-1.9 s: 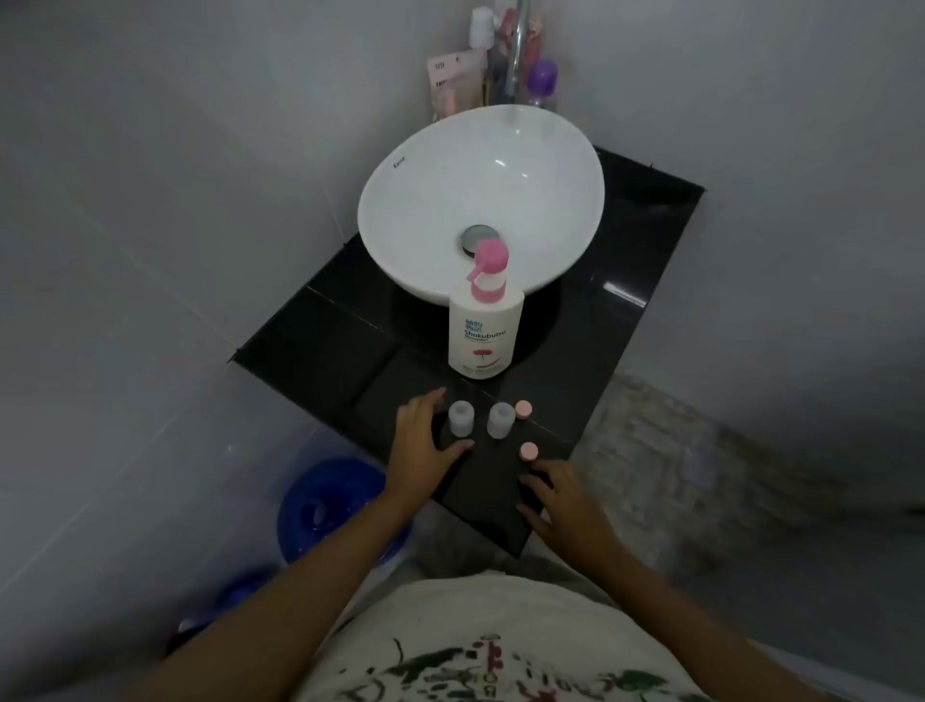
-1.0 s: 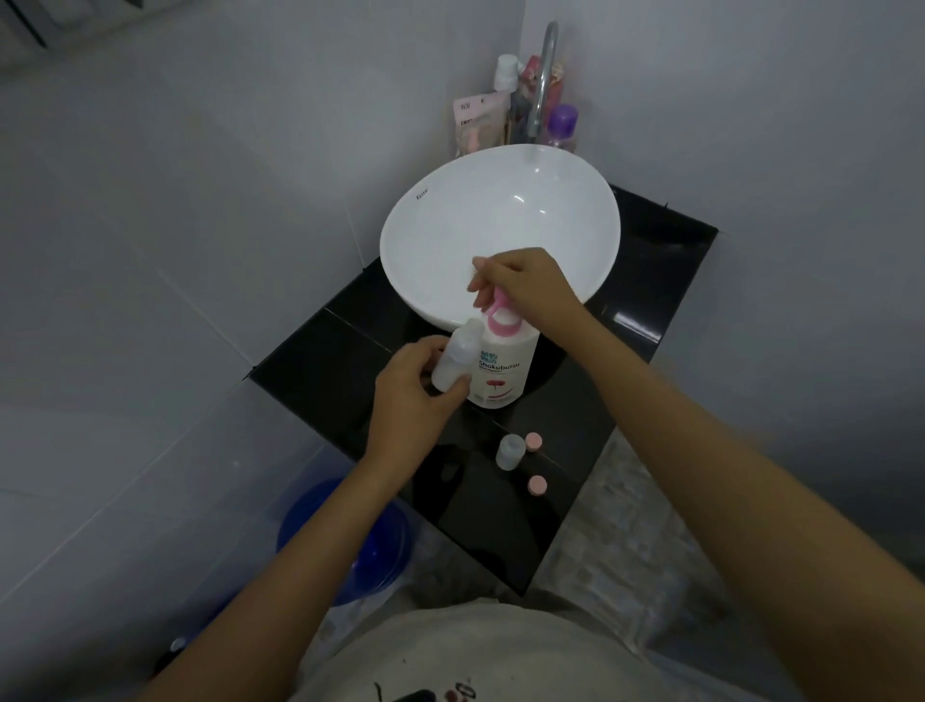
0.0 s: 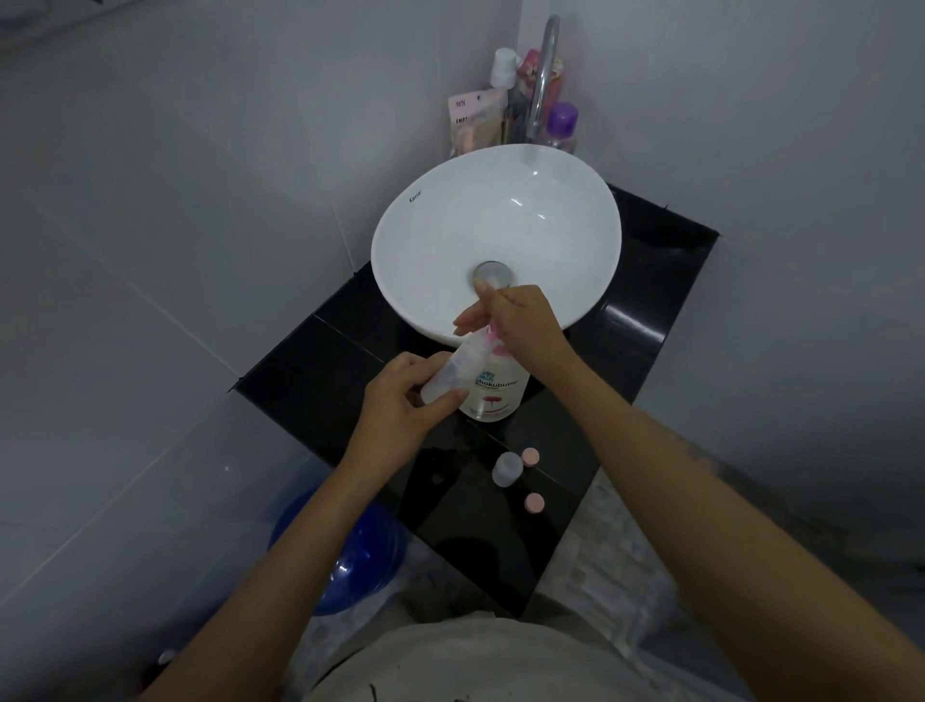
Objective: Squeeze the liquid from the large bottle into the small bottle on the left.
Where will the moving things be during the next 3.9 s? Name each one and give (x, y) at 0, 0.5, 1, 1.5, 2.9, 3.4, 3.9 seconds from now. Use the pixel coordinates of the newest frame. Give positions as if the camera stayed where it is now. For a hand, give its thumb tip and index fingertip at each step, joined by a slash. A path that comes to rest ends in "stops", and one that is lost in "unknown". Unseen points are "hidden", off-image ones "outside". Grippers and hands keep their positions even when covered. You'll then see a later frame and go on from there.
right hand: (476, 283)/(458, 325) (477, 282)/(458, 324) (473, 285)/(458, 327) (475, 284)/(460, 325) (482, 274)/(461, 305) stops

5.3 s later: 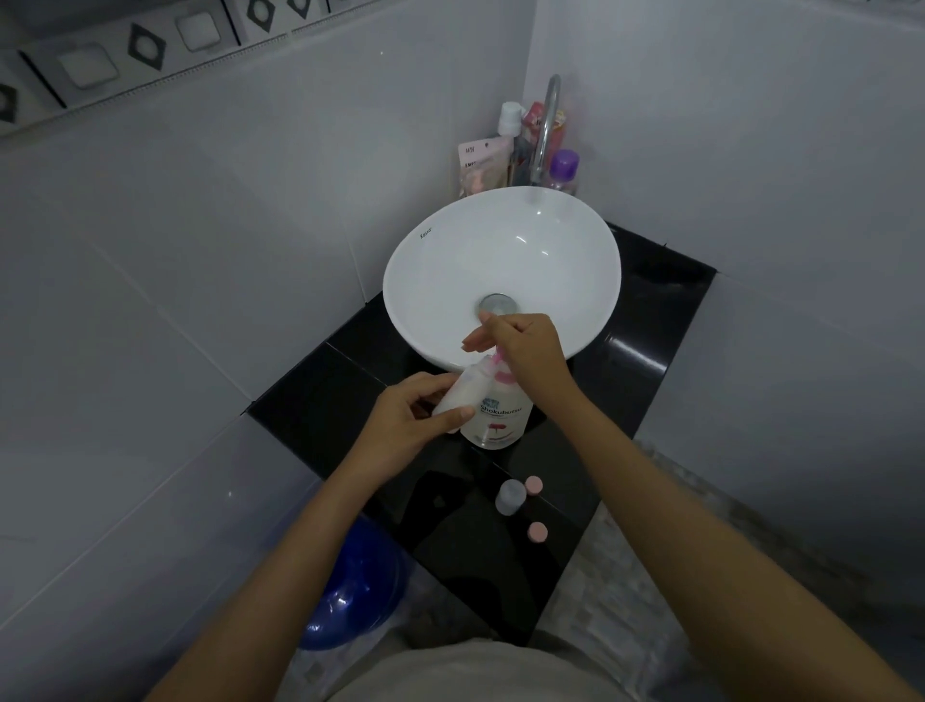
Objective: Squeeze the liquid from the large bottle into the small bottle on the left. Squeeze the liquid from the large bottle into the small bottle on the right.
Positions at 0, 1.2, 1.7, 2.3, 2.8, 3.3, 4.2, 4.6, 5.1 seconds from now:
small translucent bottle: (465, 394) (447, 488) stops
small translucent bottle: (510, 496) (510, 496) (512, 498) (457, 413) (456, 393) (455, 390) (459, 386) stops
left hand: (471, 408)/(472, 370) (454, 508)/(453, 477) (525, 513)/(518, 454) (471, 427)/(461, 398) (475, 403)/(471, 367) (478, 394)/(478, 358) (477, 391)/(484, 358) stops

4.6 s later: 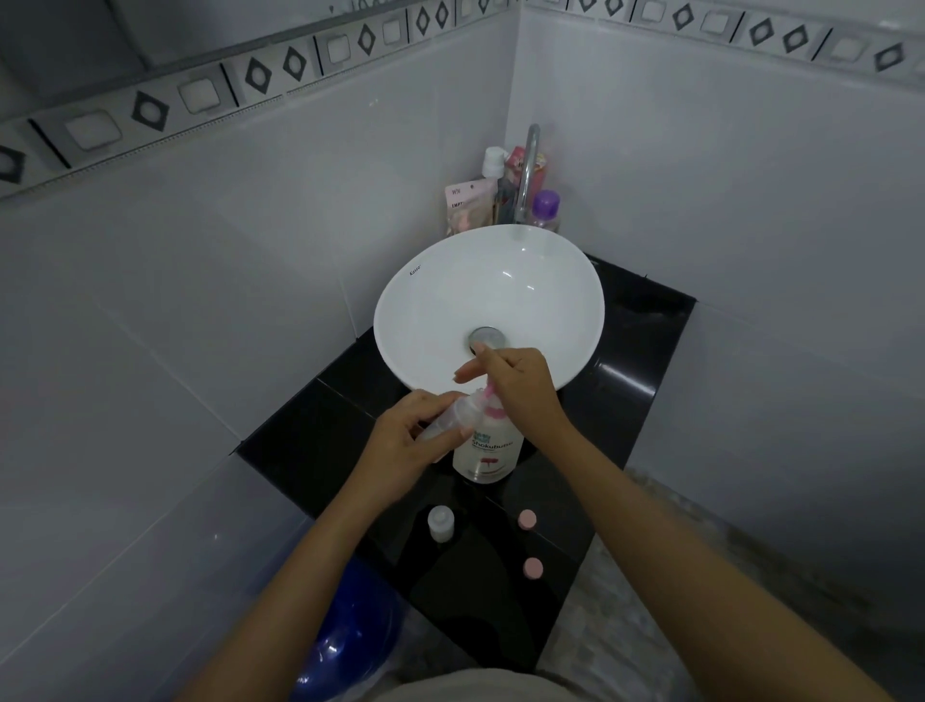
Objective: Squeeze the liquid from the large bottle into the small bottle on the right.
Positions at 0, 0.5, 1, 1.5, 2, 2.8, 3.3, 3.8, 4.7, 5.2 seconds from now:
small translucent bottle: (452, 420) (454, 421) (454, 421) (453, 420) (453, 421) (455, 426) (452, 416) (436, 423) (440, 438) (442, 442)
left hand: (467, 424)/(475, 393) (468, 424)/(478, 392) (473, 425)/(479, 392) (470, 422)/(477, 395) (470, 424)/(478, 394) (468, 430)/(476, 400) (468, 424)/(473, 390) (448, 429)/(450, 389) (452, 446)/(456, 408) (452, 451)/(456, 413)
right hand: (478, 341)/(460, 370) (483, 345)/(462, 368) (486, 346)/(463, 367) (484, 347)/(462, 370) (488, 349)/(464, 370) (487, 351)/(462, 371) (484, 342)/(466, 360) (483, 342)/(465, 359) (502, 343)/(486, 358) (524, 348)/(504, 369)

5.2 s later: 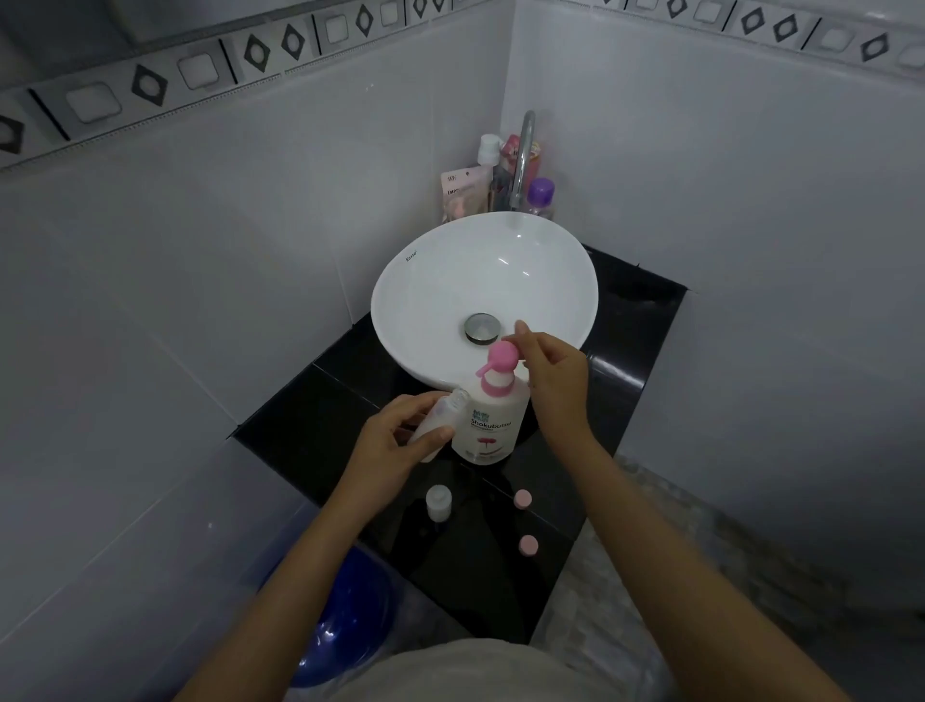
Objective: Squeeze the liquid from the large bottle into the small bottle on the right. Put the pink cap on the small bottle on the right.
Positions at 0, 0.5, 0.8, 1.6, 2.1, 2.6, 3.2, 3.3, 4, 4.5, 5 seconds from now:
small translucent bottle: (441, 420) (448, 475) (443, 500) (467, 498) (471, 500) (475, 490) stops
small pink cap: (522, 499) (522, 499) (521, 498) (511, 477) (519, 485) (525, 476) (532, 479) stops
left hand: (451, 427)/(455, 390) (458, 484)/(458, 453) (453, 507)/(455, 475) (474, 502)/(479, 472) (483, 501)/(488, 475) (489, 491)/(495, 464) (494, 492)/(502, 466) (496, 496)/(503, 470) (496, 496)/(506, 471) (493, 489)/(503, 469) (490, 489)/(502, 472)
right hand: (522, 327)/(502, 348) (517, 472)/(531, 464) (510, 492)/(526, 495) (520, 482)/(510, 454) (521, 461)/(519, 464) (528, 477)/(522, 456) (533, 479)/(528, 459) (533, 478)/(530, 473) (538, 478)/(534, 471) (530, 482)/(529, 474) (528, 493)/(523, 468)

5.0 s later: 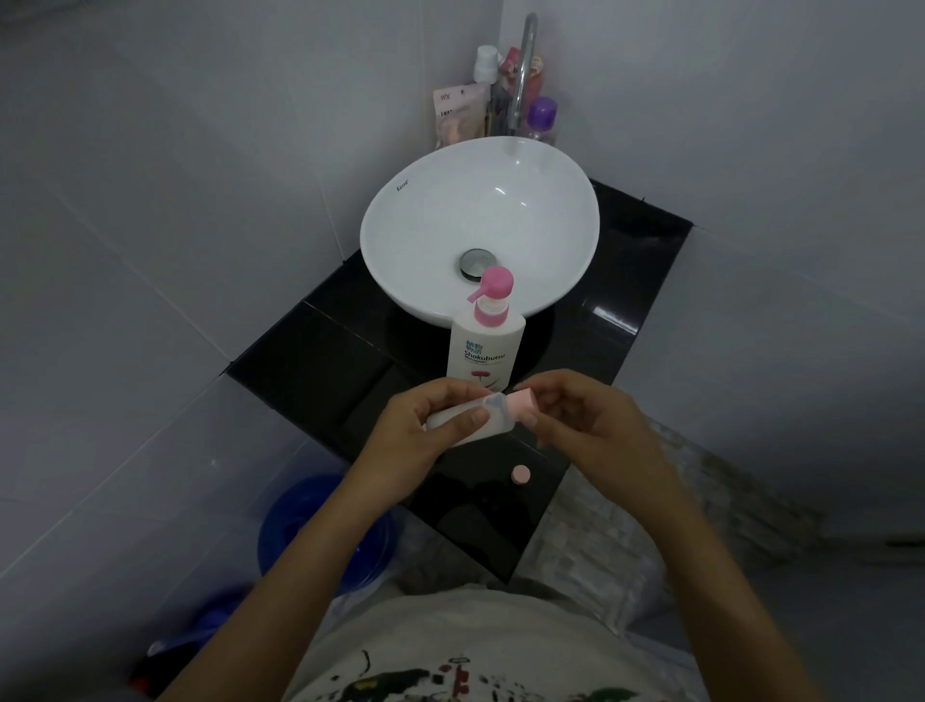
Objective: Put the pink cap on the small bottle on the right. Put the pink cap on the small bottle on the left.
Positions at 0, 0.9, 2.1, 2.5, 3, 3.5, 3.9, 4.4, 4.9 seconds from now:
small translucent bottle: hidden (433, 435) (431, 429) (419, 407) (443, 408) (481, 420) (493, 419) (497, 418) (498, 425)
small translucent bottle: (471, 417) (488, 435) (483, 444) stops
small pink cap: (522, 405) (504, 417) (487, 428) stops
small pink cap: (520, 475) (520, 475) (519, 470) (518, 470) (535, 389) (535, 399) (555, 408) (558, 408) (557, 418)
left hand: (481, 412)/(493, 396) (420, 413)/(429, 395) (434, 444)/(435, 415) (420, 419)/(419, 389) (446, 411)/(448, 378) (485, 422)/(501, 394) (497, 420)/(513, 394) stops
right hand: (519, 413)/(514, 390) (496, 417)/(497, 411) (517, 461)/(526, 441) (511, 473)/(520, 466) (538, 392)/(533, 375) (542, 411)/(528, 379) (558, 391)/(542, 391) (554, 416)/(549, 392) (562, 403)/(549, 417)

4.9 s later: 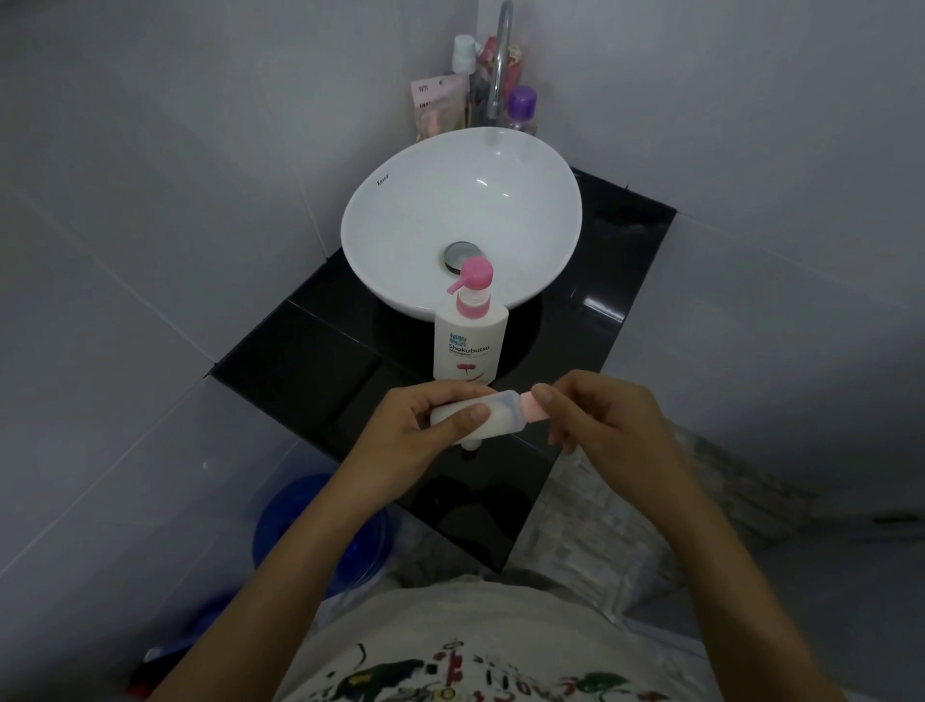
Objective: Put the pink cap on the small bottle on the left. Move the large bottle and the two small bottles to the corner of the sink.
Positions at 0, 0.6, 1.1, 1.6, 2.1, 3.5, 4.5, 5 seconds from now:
large white bottle with pink pump: (470, 340) (470, 340) (470, 340) (470, 340) (470, 340) (469, 339) (234, 294) (224, 294)
small translucent bottle: (480, 415) (479, 418) (478, 417) (466, 427) (435, 423) (438, 431) stops
small pink cap: (535, 405) (534, 407) (529, 399) (512, 405) (445, 396) (437, 420) stops
left hand: (483, 412)/(497, 388) (480, 413)/(497, 391) (483, 417)/(498, 387) (476, 431)/(482, 398) (444, 432)/(441, 403) (449, 365)/(447, 335) (242, 334)/(221, 321) (234, 329)/(214, 322)
right hand: (542, 391)/(530, 405) (533, 414)/(526, 389) (530, 401)/(521, 395) (512, 401)/(502, 403) (547, 375)/(531, 381) (487, 367)/(488, 340) (278, 311)/(259, 291) (260, 309)/(245, 289)

